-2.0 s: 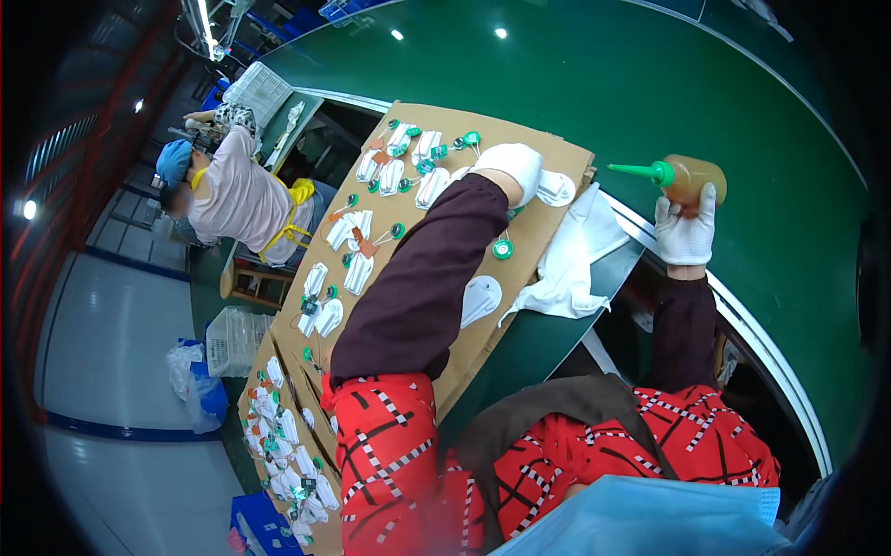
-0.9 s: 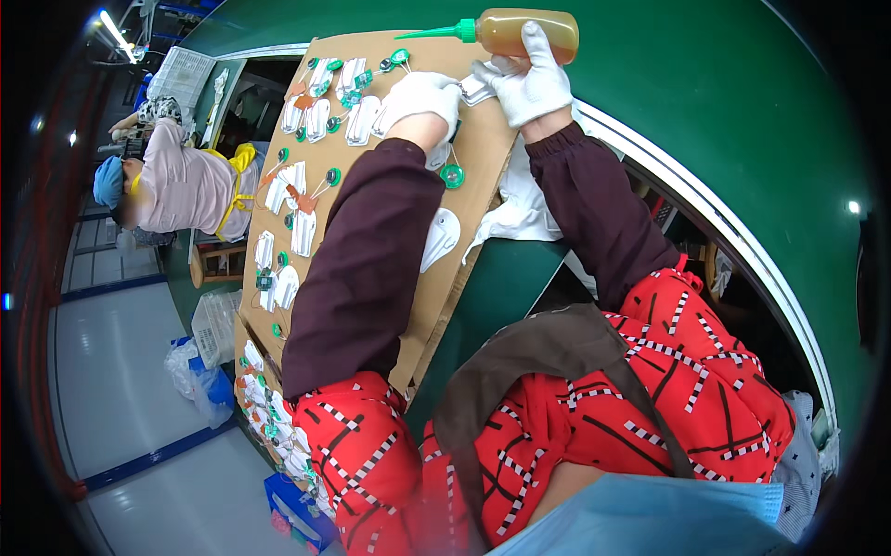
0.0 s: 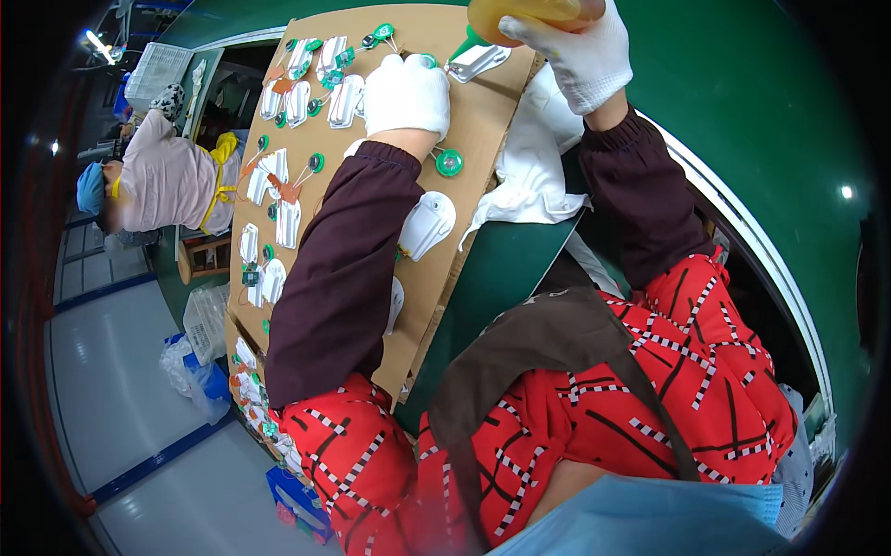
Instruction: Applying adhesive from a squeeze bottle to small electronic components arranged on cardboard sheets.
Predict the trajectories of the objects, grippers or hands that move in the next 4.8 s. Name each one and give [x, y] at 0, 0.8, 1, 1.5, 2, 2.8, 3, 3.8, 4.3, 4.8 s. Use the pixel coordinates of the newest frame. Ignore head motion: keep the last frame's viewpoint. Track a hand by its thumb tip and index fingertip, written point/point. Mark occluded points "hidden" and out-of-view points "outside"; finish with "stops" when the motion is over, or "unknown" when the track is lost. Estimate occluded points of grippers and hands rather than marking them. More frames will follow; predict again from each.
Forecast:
amber glue squeeze bottle with green nozzle: [526, 14] [548, 22] [553, 23] [631, 40] [672, 45] outside [429, 22] [367, 56] [378, 61] [427, 38]
left hand: [429, 91]/[426, 86] [437, 88]/[425, 86] [437, 87]/[426, 84] [442, 87]/[426, 80] [327, 80]/[329, 76] [382, 77]/[373, 83] [362, 80]/[352, 86] [361, 88]/[359, 87] [368, 82]/[368, 85] [369, 87]/[369, 86]
right hand: [497, 28]/outside [511, 46]/outside [517, 43]/outside [650, 42]/[626, 24] [703, 52]/[662, 30] outside outside [355, 57]/outside [368, 62]/outside [417, 16]/outside

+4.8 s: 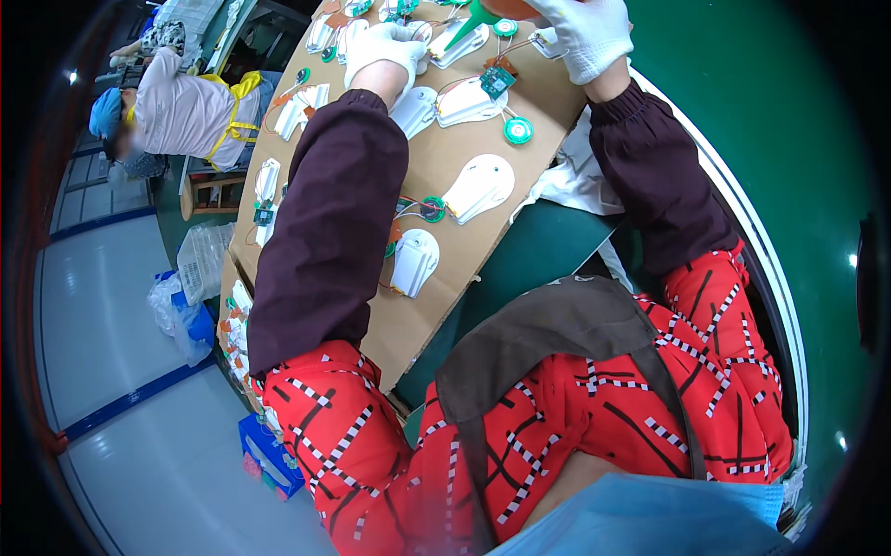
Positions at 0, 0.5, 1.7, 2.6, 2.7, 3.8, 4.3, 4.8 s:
amber glue squeeze bottle with green nozzle: [510, 7] [496, 5] outside outside outside [428, 5] [418, 5] [429, 5]
left hand: [425, 43]/[423, 43] [425, 46]/[422, 42] [407, 37]/[390, 36] [400, 50]/[394, 56] [397, 49]/[394, 55] [395, 49]/[381, 59] [392, 51]/[388, 57] [393, 46]/[392, 56]
right hand: outside outside outside outside outside [414, 6]/outside outside [416, 3]/outside

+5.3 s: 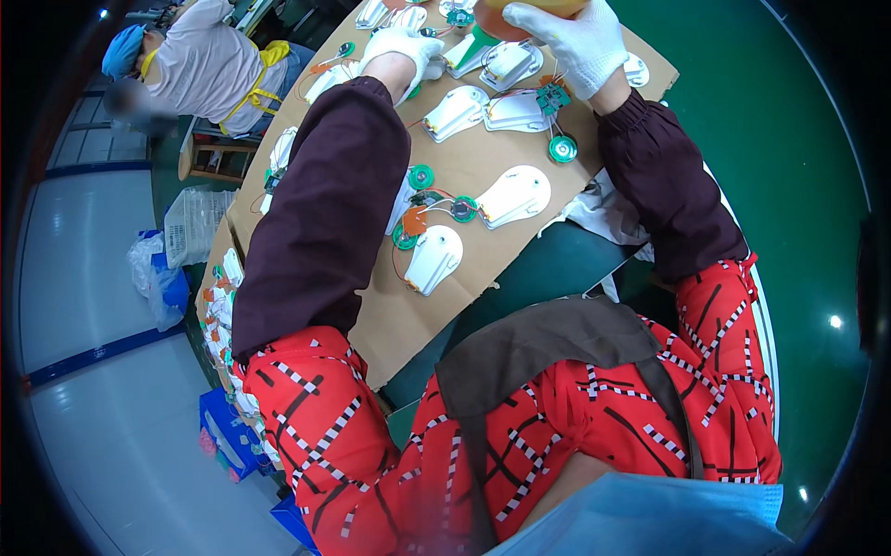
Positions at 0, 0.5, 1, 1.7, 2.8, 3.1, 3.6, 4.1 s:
amber glue squeeze bottle with green nozzle: [518, 15] [775, 86] outside outside outside outside outside outside
left hand: [442, 43]/[437, 53] [434, 59]/[446, 40] [414, 12]/[389, 17] [378, 29]/[367, 27] [385, 39]/[381, 40] [387, 42]/[385, 41] [388, 44]/[386, 43] [386, 48]/[381, 47]
right hand: [504, 11]/outside [798, 109]/[766, 66] outside outside outside outside outside outside

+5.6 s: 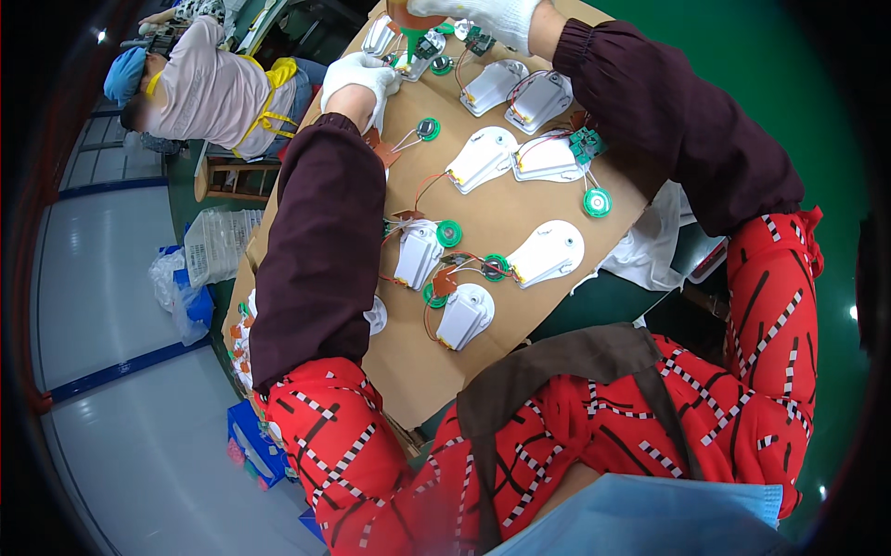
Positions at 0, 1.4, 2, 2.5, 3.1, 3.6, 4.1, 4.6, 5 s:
amber glue squeeze bottle with green nozzle: [416, 11] outside [366, 1] [355, 10] [351, 12] [357, 19] [357, 18] [361, 19] [362, 25]
left hand: [390, 74]/[387, 72] [360, 46]/[350, 42] [353, 52]/[349, 58] [360, 78]/[355, 71] [365, 64]/[361, 61] stops
right hand: [413, 11]/outside outside outside outside [341, 2]/outside [343, 11]/outside outside outside outside

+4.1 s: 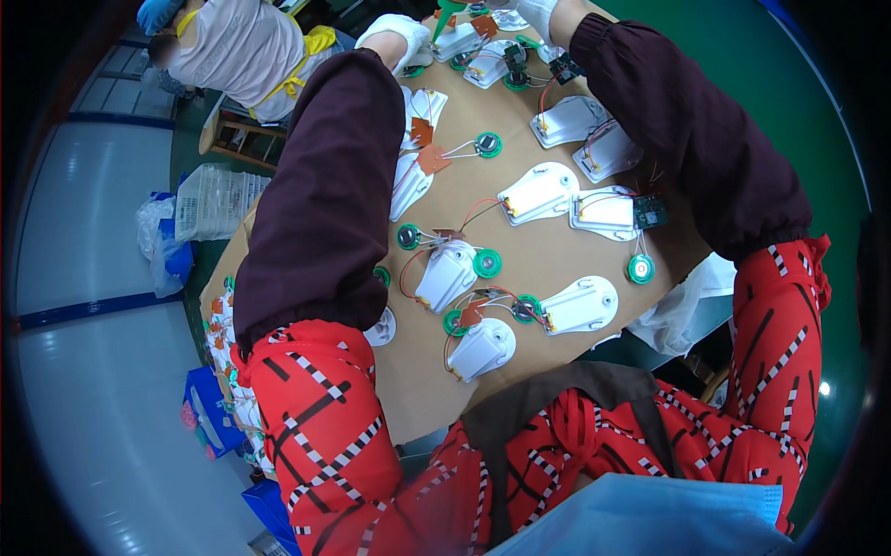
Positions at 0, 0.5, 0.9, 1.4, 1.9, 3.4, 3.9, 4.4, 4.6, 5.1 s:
amber glue squeeze bottle with green nozzle: [454, 4] [460, 7] [457, 12] [448, 12] [500, 14] [517, 10] hidden hidden hidden outside
white plastic housing with wired circuit board and green speaker: [510, 18] [510, 18] [510, 18] [510, 18] [510, 18] [510, 18] [510, 18] [510, 18] [510, 18] [537, 31]
left hand: [424, 52]/[423, 49] [424, 50]/[419, 49] [426, 50]/[418, 48] [415, 55]/[411, 53] [433, 47]/[434, 39] [475, 59]/[467, 49] [467, 85]/[464, 75] [468, 32]/[465, 23] [502, 29]/[494, 21] [504, 11]/[491, 3]

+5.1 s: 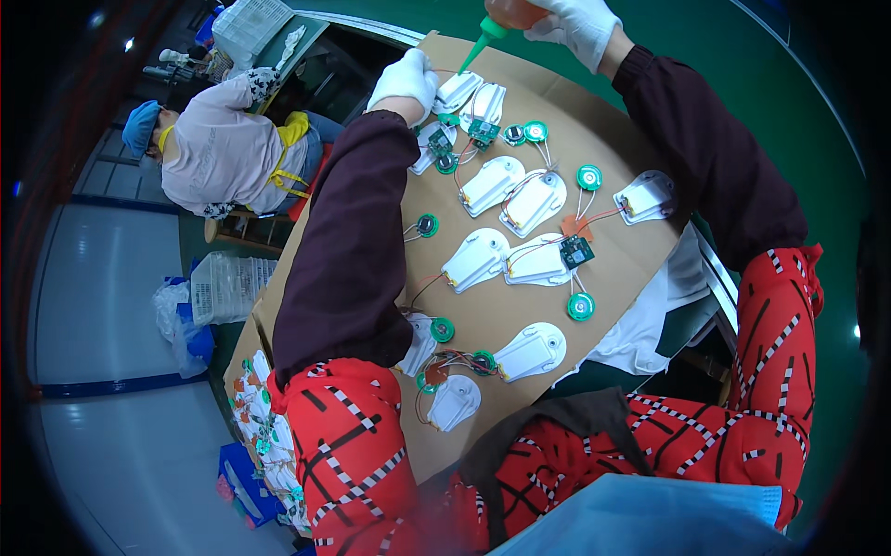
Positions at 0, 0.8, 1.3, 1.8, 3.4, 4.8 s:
amber glue squeeze bottle with green nozzle: [518, 10] [473, 30] [474, 39] [470, 46] [483, 55] hidden
left hand: [433, 75]/[421, 69] [472, 69]/[437, 65] [464, 89]/[432, 85] [467, 89]/[437, 88] [470, 97]/[444, 93] [467, 89]/[448, 69]
right hand: outside [472, 31]/outside [476, 37]/outside [470, 46]/outside [482, 63]/[494, 10] [697, 26]/outside

